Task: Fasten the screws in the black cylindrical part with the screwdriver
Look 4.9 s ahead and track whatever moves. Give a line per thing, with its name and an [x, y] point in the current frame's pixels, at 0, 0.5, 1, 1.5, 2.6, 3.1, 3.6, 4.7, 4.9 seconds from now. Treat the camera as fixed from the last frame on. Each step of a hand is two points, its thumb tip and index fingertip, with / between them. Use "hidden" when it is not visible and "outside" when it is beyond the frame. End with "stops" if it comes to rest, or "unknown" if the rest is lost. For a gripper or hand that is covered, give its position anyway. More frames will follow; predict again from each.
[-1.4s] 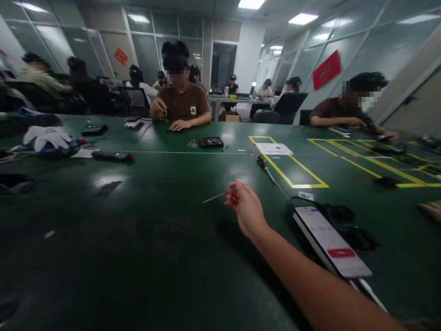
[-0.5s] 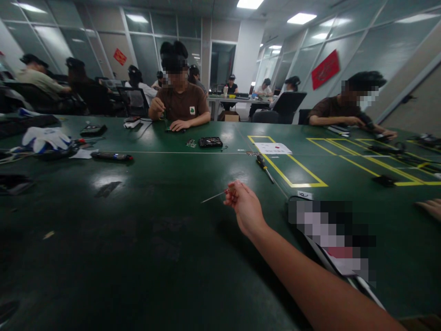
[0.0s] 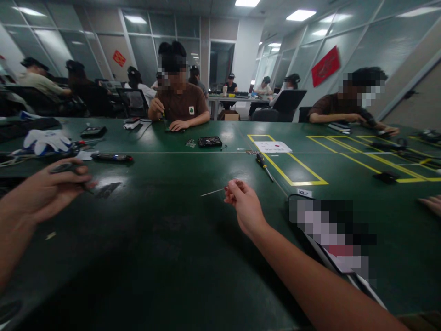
small red-handled screwdriver: [224, 189] [228, 187] [212, 203] [212, 203] [209, 206] [207, 206] [211, 202] [214, 199] [209, 203]
black cylindrical part with silver rim: [72, 175] [185, 203] [187, 208] [188, 207] stops
left hand: [102, 178]/[96, 168] [197, 208]/[195, 206] [200, 212]/[195, 209] [196, 208]/[195, 207] [196, 208]/[194, 208] [194, 207]/[195, 205] stops
right hand: [229, 180]/[228, 185] [236, 178]/[232, 182] [216, 197]/[213, 199] [215, 200]/[212, 200] [210, 206]/[208, 205] [209, 209]/[206, 208] [214, 203]/[212, 200] [216, 199]/[214, 198] [211, 205]/[208, 202]

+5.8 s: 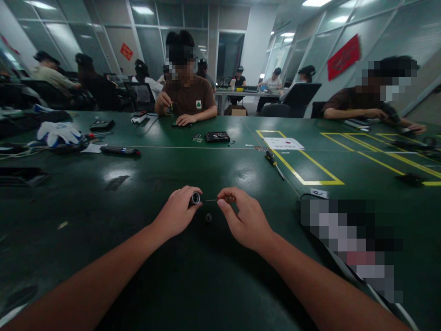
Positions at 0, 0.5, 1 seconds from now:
left hand: [199, 203]/[201, 195] [199, 206]/[205, 202] [210, 229]/[210, 222]

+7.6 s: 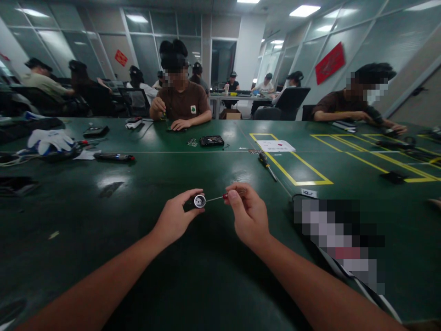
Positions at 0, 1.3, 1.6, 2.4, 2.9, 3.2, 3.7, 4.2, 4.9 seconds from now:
small red-handled screwdriver: [225, 197] [216, 201] [217, 199] [216, 199] [216, 197] [215, 199] stops
right hand: [231, 191]/[225, 190] [219, 200]/[216, 197] [221, 198]/[218, 196] [219, 199]/[216, 197] [219, 198]/[216, 195] [219, 199]/[216, 198] [218, 199]/[215, 198] stops

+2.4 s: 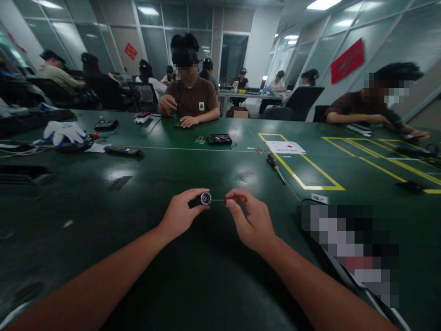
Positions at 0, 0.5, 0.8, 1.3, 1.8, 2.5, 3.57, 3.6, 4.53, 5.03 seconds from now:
small red-handled screwdriver: [226, 200] [225, 198] [225, 200] [225, 201] [223, 202] [223, 201] [230, 198] [230, 198] stops
black cylindrical part with silver rim: [202, 200] [201, 199] [201, 199] [203, 200] [203, 200] [203, 202] [203, 201] [203, 201] [195, 211] [199, 213]
left hand: [207, 205]/[210, 191] [207, 205]/[209, 190] [206, 204]/[209, 190] [207, 205]/[210, 191] [206, 205]/[210, 192] [207, 205]/[213, 194] [206, 205]/[210, 193] [207, 205]/[210, 193] [201, 218]/[207, 208] [206, 216]/[211, 212]

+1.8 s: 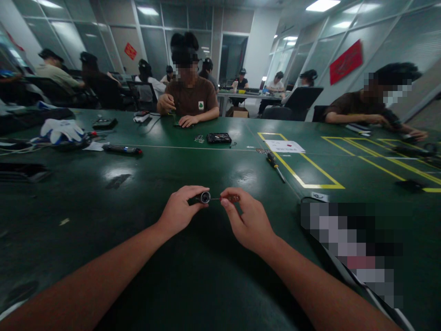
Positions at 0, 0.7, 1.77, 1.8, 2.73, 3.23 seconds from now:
small red-handled screwdriver: [223, 199] [222, 198] [229, 194] stops
black cylindrical part with silver rim: [202, 198] [203, 199] [202, 198] [202, 198] [194, 209] [198, 210]
left hand: [205, 203]/[210, 189] [207, 203]/[212, 191] [206, 203]/[210, 190] [206, 203]/[210, 190] [201, 216]/[207, 206] [205, 213]/[211, 209]
right hand: [225, 200]/[221, 197] [224, 198]/[221, 196] [231, 194]/[228, 192] [231, 193]/[229, 192] [222, 201]/[221, 192] [222, 200]/[220, 194]

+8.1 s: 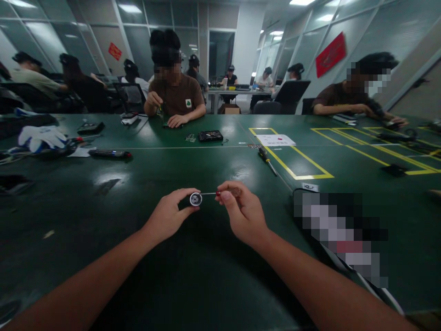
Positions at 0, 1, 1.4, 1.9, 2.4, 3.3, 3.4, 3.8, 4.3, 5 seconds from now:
right hand: [223, 192]/[217, 189] [218, 197]/[214, 196] [216, 199]/[213, 199] [217, 199]/[214, 199] [217, 200]/[214, 200] [215, 198]/[210, 197] [217, 194]/[215, 192] [232, 177]/[227, 183] [220, 189]/[217, 187] [219, 191]/[215, 190]

